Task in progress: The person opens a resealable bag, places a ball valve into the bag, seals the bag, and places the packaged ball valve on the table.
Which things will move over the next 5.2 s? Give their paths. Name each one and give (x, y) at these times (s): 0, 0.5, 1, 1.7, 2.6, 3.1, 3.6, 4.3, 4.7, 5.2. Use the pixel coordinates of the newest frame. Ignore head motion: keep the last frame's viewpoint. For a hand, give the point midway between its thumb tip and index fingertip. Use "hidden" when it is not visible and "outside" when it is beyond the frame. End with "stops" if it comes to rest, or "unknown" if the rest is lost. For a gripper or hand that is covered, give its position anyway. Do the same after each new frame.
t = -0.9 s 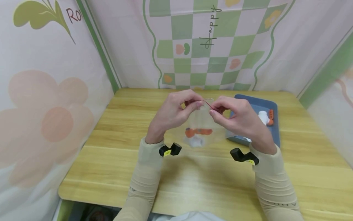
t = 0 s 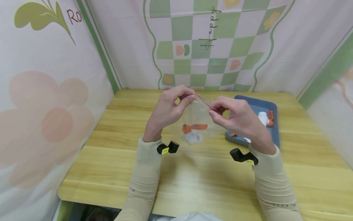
clear zip bag containing a white and orange ball valve: (195, 123) (194, 121) (192, 119) (191, 117) (189, 115) (188, 115) (188, 115) (187, 114) (185, 112) (183, 117)
left hand: (203, 99) (199, 96) (194, 94) (190, 91) (185, 91) (183, 90) (182, 90) (178, 89) (172, 89) (174, 96)

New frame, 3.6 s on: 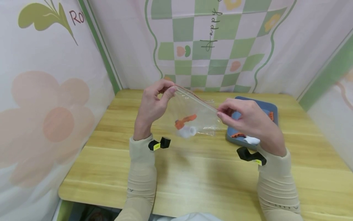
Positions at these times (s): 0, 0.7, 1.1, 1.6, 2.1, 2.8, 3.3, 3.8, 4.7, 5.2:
clear zip bag containing a white and orange ball valve: (189, 115) (188, 115) (185, 113) (184, 117) (178, 129) (171, 149) stops
left hand: (183, 90) (179, 89) (174, 90) (175, 96) (167, 112) (162, 127) (164, 128) (165, 126) (183, 112) (197, 111)
right hand: (225, 116) (224, 112) (219, 104) (211, 108) (203, 119) (198, 130) (194, 128) (195, 126) (210, 111) (217, 112)

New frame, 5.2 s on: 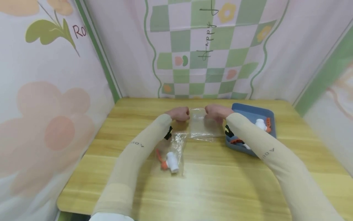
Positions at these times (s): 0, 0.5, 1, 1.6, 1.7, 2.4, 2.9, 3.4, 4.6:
empty clear zip bag with red strip: (205, 123) (205, 123) (203, 122) (204, 115) (202, 114) (194, 121) (192, 123) (193, 122) (188, 109)
left hand: (195, 117) (201, 116) (201, 111) (203, 100) (201, 100) (192, 105) (191, 108) (194, 110) (177, 97)
right hand: (215, 117) (215, 118) (213, 116) (216, 99) (217, 97) (215, 105) (218, 116) (218, 119) (219, 106)

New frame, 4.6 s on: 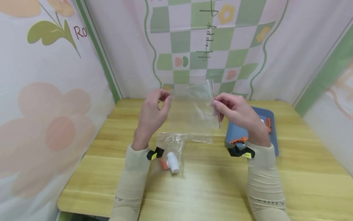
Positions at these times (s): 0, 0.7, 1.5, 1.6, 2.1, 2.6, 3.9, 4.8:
empty clear zip bag with red strip: (191, 109) (192, 101) (208, 107) (209, 107) (208, 107) (205, 108) (200, 111) (199, 111)
left hand: (178, 97) (209, 113) (209, 114) (208, 114) (208, 117) (210, 121) (204, 122) (205, 121)
right hand: (220, 107) (210, 108) (207, 113) (207, 113) (206, 116) (206, 117) (205, 120) (208, 121)

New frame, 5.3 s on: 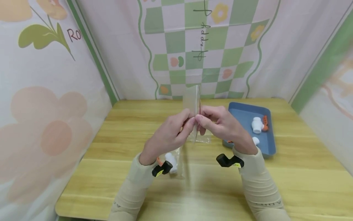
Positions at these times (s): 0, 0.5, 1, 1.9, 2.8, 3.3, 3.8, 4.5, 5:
empty clear zip bag with red strip: (192, 110) (196, 112) (196, 115) (197, 114) (200, 109) (198, 107) (194, 102) (192, 108) (184, 112)
left hand: (200, 124) (199, 125) (200, 125) (196, 122) (185, 118) (179, 116) (174, 113) (189, 126) (194, 132)
right hand: (204, 122) (203, 123) (203, 124) (207, 120) (212, 115) (217, 112) (218, 105) (215, 100) (202, 107)

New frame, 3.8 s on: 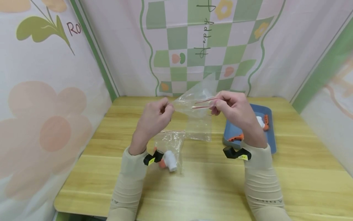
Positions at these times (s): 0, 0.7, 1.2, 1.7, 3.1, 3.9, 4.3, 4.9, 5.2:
empty clear zip bag with red strip: (197, 101) (195, 107) (186, 110) (188, 114) (188, 114) (179, 117) stops
left hand: (176, 111) (191, 125) (196, 131) (199, 125) (197, 102) (190, 102) stops
right hand: (221, 104) (217, 99) (205, 105) (206, 108) (211, 100) (217, 112) (223, 125) (238, 126) (240, 130)

